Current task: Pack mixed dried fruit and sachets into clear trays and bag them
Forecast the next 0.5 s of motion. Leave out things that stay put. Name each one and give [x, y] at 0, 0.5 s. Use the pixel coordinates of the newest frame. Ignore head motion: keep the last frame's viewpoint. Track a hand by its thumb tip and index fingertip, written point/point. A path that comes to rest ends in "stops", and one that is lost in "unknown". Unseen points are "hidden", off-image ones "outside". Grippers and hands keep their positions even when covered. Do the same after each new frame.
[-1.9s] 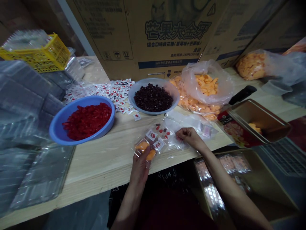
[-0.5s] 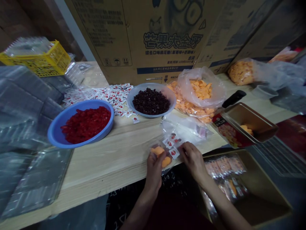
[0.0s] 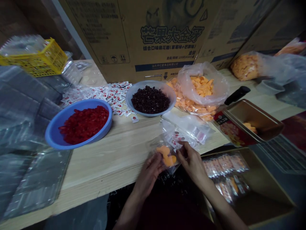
clear tray filled with fruit and sachets: [171, 151] [183, 137]
left hand: [162, 154]/[168, 152] [174, 149]/[178, 148]
right hand: [178, 150]/[177, 145] [175, 150]/[167, 147]

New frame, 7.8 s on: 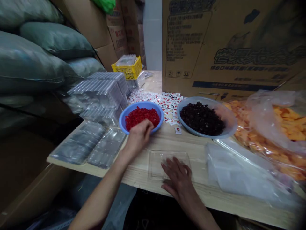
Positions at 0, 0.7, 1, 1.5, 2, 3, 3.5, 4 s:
large printed flattened cardboard box: [225, 38] [225, 38] [225, 38] [225, 38] [225, 38] [225, 38] [235, 70] [242, 94]
red dried fruit piece: hidden hidden [174, 148] [178, 156] stops
dark dried fruit piece: hidden hidden [186, 149] [182, 155] stops
red dried fruit piece: hidden hidden hidden hidden hidden [177, 168] [182, 172] [187, 177]
dark dried fruit piece: hidden hidden hidden hidden hidden [189, 164] [191, 171] [193, 178]
left hand: [152, 130]/[152, 131] [142, 126]/[143, 125] [171, 148]/[172, 147] [151, 126]/[150, 124] [143, 132]/[143, 133] [180, 163]/[183, 166] unknown
right hand: [167, 178]/[163, 165] [201, 124]/[199, 122] [191, 148]/[190, 148] [213, 135]/[208, 134] [212, 133]/[206, 132] [193, 155]/[193, 157] unknown

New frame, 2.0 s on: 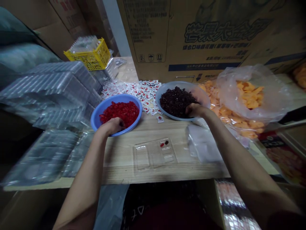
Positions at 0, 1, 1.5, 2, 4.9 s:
large printed flattened cardboard box: [191, 29] [191, 29] [201, 55] [208, 75] outside
dark dried fruit piece: hidden [173, 145] [170, 147] [168, 149] [168, 149]
left hand: [123, 129]/[123, 130] [164, 151]/[166, 153] unknown
right hand: [191, 116]/[186, 116] [174, 142]/[175, 143] unknown

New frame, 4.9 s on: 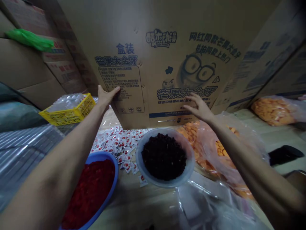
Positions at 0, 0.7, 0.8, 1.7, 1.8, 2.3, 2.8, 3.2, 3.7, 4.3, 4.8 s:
large printed flattened cardboard box: [160, 54] [160, 52] [161, 52] [165, 56] [166, 57] [166, 58] [164, 54] [163, 55] [165, 54] [166, 55] [165, 51]
pale bowl of dark dried fruit: [164, 157] [161, 145] stops
right hand: [181, 114]/[181, 104] [158, 166]/[153, 166] [159, 164]/[153, 163] [184, 138]/[184, 124] [192, 136]/[191, 122] [212, 87]/[218, 65] [198, 81]/[201, 65] [193, 82]/[195, 70] [195, 87]/[196, 76] [212, 81]/[217, 63] [202, 70]/[207, 49]

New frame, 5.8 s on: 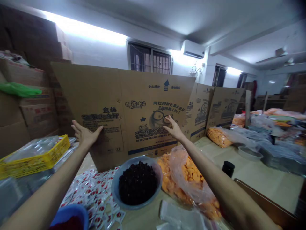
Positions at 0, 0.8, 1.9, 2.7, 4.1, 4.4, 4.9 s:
large printed flattened cardboard box: [136, 114] [131, 135] stops
left hand: [104, 126]/[73, 121] [99, 130]/[72, 122] outside outside outside outside outside/[116, 225]
right hand: [162, 126]/[164, 117] outside outside outside outside outside outside

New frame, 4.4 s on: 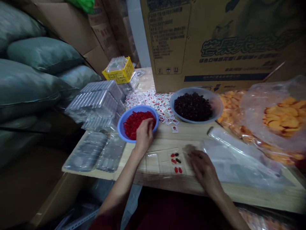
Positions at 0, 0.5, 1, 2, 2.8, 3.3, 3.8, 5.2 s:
small white and red sachet: [175, 128] [177, 131] [168, 171] [162, 169] stops
small white and red sachet: hidden hidden [171, 133] [162, 155] stops
orange mango pieces: hidden hidden hidden hidden [276, 117] [224, 146] [152, 164] hidden
left hand: [154, 126]/[157, 121] [170, 125]/[172, 123] [171, 136]/[174, 131] [165, 159]/[164, 148] unknown
right hand: [191, 161]/[187, 155] [179, 132]/[176, 133] [167, 171]/[165, 170] [248, 174]/[244, 162] [274, 110]/[277, 113] [232, 143]/[227, 142] [155, 161]/[153, 157] outside

